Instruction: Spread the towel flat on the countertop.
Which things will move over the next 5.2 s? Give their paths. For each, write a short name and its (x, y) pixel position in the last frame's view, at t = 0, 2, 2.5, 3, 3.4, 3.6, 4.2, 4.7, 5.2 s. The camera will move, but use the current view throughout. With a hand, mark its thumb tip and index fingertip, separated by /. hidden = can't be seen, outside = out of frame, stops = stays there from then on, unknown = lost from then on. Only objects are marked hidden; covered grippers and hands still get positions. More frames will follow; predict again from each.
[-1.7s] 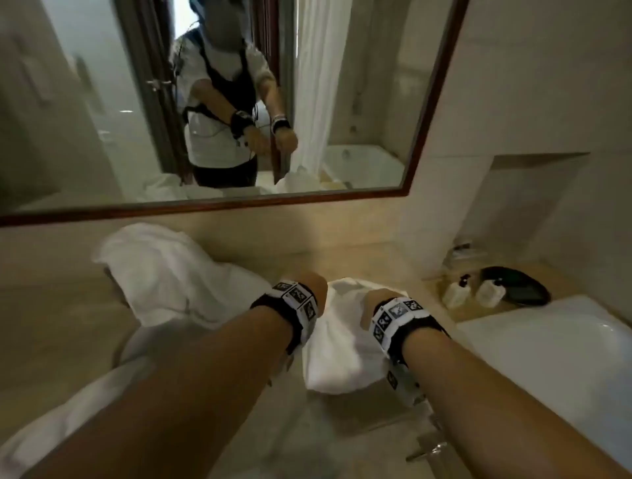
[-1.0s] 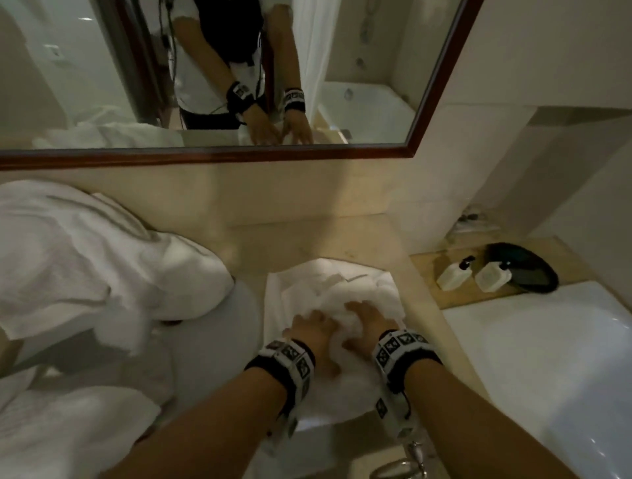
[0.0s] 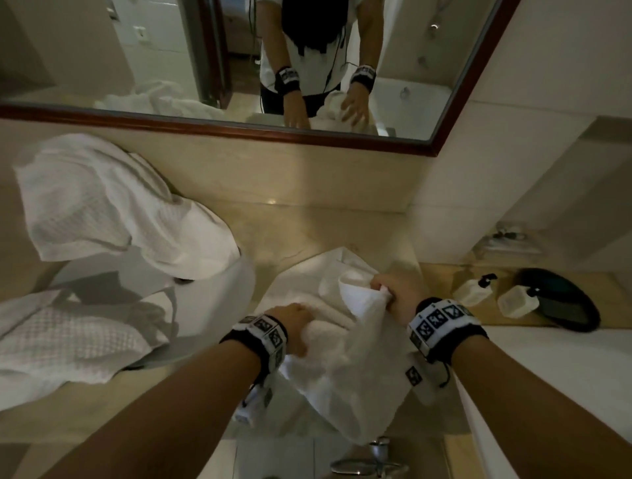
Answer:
white textured towel: (341, 341) (332, 325) (347, 335) (337, 319) (319, 304) (321, 310) (333, 325) (330, 330) (320, 322)
left hand: (313, 353)/(314, 317) (322, 259)/(324, 264) unknown
right hand: (382, 297)/(379, 298) (326, 277)/(328, 274) (376, 253)/(374, 238) (373, 222)/(375, 218) (402, 193)/(411, 182) (347, 276)/(355, 261) (387, 296)/(405, 280) (361, 300)/(360, 297) (324, 297)/(342, 269)

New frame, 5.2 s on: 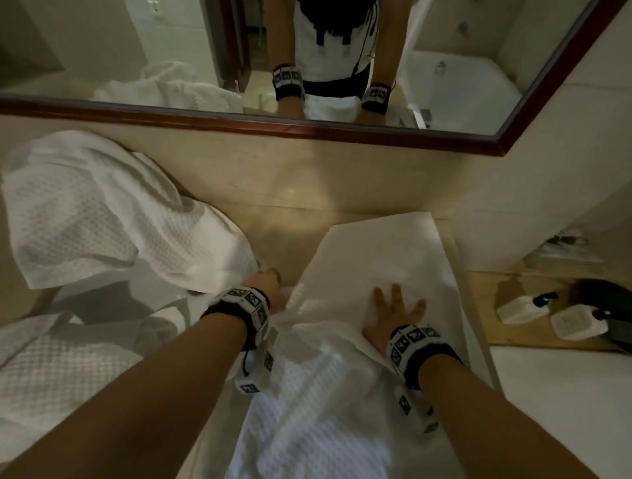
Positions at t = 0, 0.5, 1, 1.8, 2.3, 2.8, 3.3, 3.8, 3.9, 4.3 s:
white textured towel: (351, 356) (324, 343) (338, 346) (336, 345) (356, 356) (347, 367) (354, 365) (350, 373) (350, 388) (363, 394)
left hand: (283, 296)/(277, 283) (271, 200)/(276, 198) (295, 306)/(275, 301) (308, 257)/(313, 217) (335, 353)/(336, 300) (333, 325)/(332, 304) (335, 316)/(339, 283) (444, 459)/(446, 392) (451, 474)/(450, 403) outside/(449, 437)
right hand: (356, 325)/(376, 289) (367, 311)/(383, 283) (372, 323)/(387, 279) (378, 333)/(384, 282) (407, 327)/(417, 292) (404, 357)/(411, 319) (439, 362)/(457, 331) (463, 414)/(462, 376) (465, 435)/(466, 388) outside/(488, 447)

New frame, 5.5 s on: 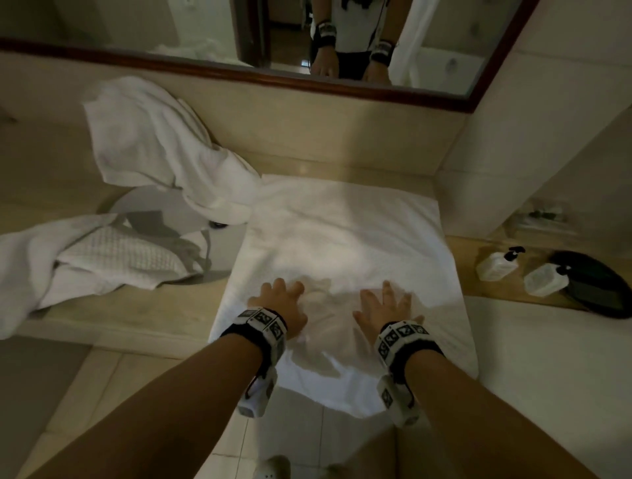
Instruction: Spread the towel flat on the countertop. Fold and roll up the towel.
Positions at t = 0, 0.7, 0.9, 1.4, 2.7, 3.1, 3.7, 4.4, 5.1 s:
white textured towel: (341, 291) (352, 280) (350, 269) (358, 255) (343, 283) (284, 263) (332, 276) (359, 271) (358, 248)
left hand: (305, 315)/(300, 292) (338, 241)/(331, 202) (338, 234)/(333, 196) (343, 215)/(343, 182) (345, 266)/(350, 253) (235, 261)/(238, 272) (294, 286)/(300, 283) (328, 271)/(348, 259) (335, 224)/(338, 206)
right hand: (354, 312)/(363, 292) (374, 243)/(393, 213) (374, 234)/(395, 205) (392, 220)/(408, 196) (378, 253)/(382, 247) (242, 267)/(244, 263) (344, 288)/(352, 255) (378, 242)/(388, 240) (361, 193)/(364, 177)

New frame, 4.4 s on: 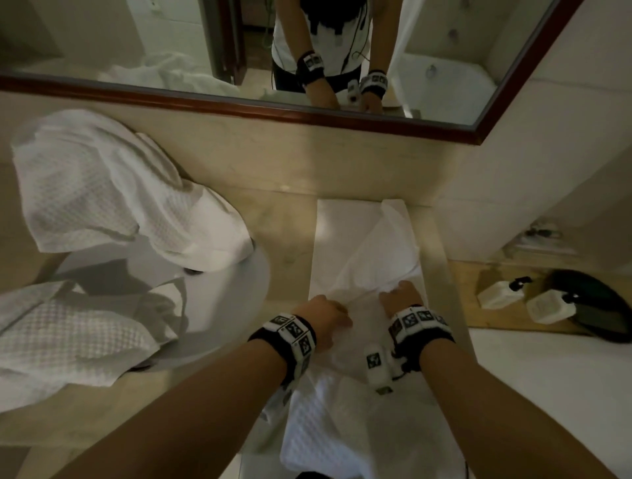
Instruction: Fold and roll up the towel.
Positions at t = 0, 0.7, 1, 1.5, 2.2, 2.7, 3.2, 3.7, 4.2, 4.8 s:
white textured towel: (363, 331) (360, 301) (364, 295) (365, 306) (371, 353) (379, 370) (368, 378) (362, 350) (366, 339) (366, 354)
left hand: (328, 337)/(350, 318) (332, 275)/(334, 250) (334, 248)/(331, 225) (351, 261)/(353, 234) (376, 385)/(385, 362) (389, 406)/(376, 390) outside/(346, 428) (309, 385)/(346, 359) (386, 408)/(376, 406) outside/(311, 462)
right hand: (383, 294)/(392, 289) (359, 235)/(362, 215) (384, 246)/(394, 226) (379, 266)/(382, 243) (391, 372)/(394, 368) (406, 445)/(423, 472) (379, 456)/(384, 400) (372, 386)/(381, 334) (384, 353)/(393, 324) (403, 417)/(389, 361)

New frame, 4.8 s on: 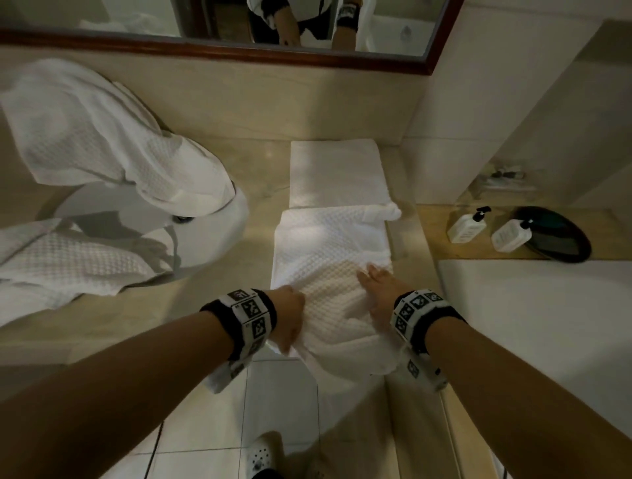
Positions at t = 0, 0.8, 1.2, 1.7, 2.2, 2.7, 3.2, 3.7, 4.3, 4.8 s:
white textured towel: (336, 259) (334, 251) (337, 252) (337, 256) (338, 258) (340, 265) (338, 254) (339, 237) (339, 246) (336, 262)
left hand: (295, 357)/(293, 342) (330, 310)/(338, 300) (337, 305)/(333, 293) (399, 365)/(372, 305) (312, 350)/(329, 355) (308, 355)/(326, 354) (336, 329)/(357, 309) (335, 294)/(331, 288) (310, 283)/(342, 288) (302, 318)/(328, 315)
right hand: (370, 309)/(359, 269) (392, 323)/(388, 315) (399, 309)/(413, 301) (394, 308)/(399, 315) (403, 347)/(408, 348) (407, 345)/(408, 343) (409, 284)/(404, 272) (378, 300)/(350, 260) (354, 272)/(357, 278) (363, 364)/(343, 324)

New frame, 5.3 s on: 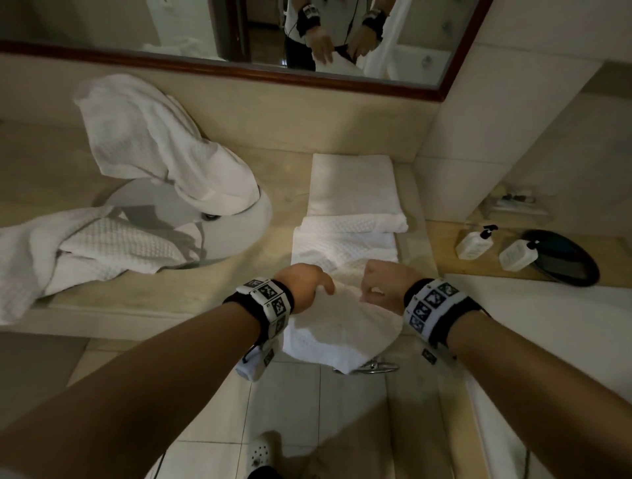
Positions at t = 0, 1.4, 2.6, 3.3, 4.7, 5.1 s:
white textured towel: (348, 257) (353, 237) (359, 239) (354, 247) (356, 262) (358, 261)
left hand: (306, 286)/(333, 289) (331, 278)/(331, 276) (314, 278)/(330, 262) (323, 291)/(323, 271) (334, 342)/(342, 333) (346, 367)/(366, 314)
right hand: (358, 296)/(365, 296) (389, 278)/(396, 286) (413, 293)/(433, 288) (396, 299)/(398, 302) (380, 372)/(379, 340) (377, 369)/(383, 339)

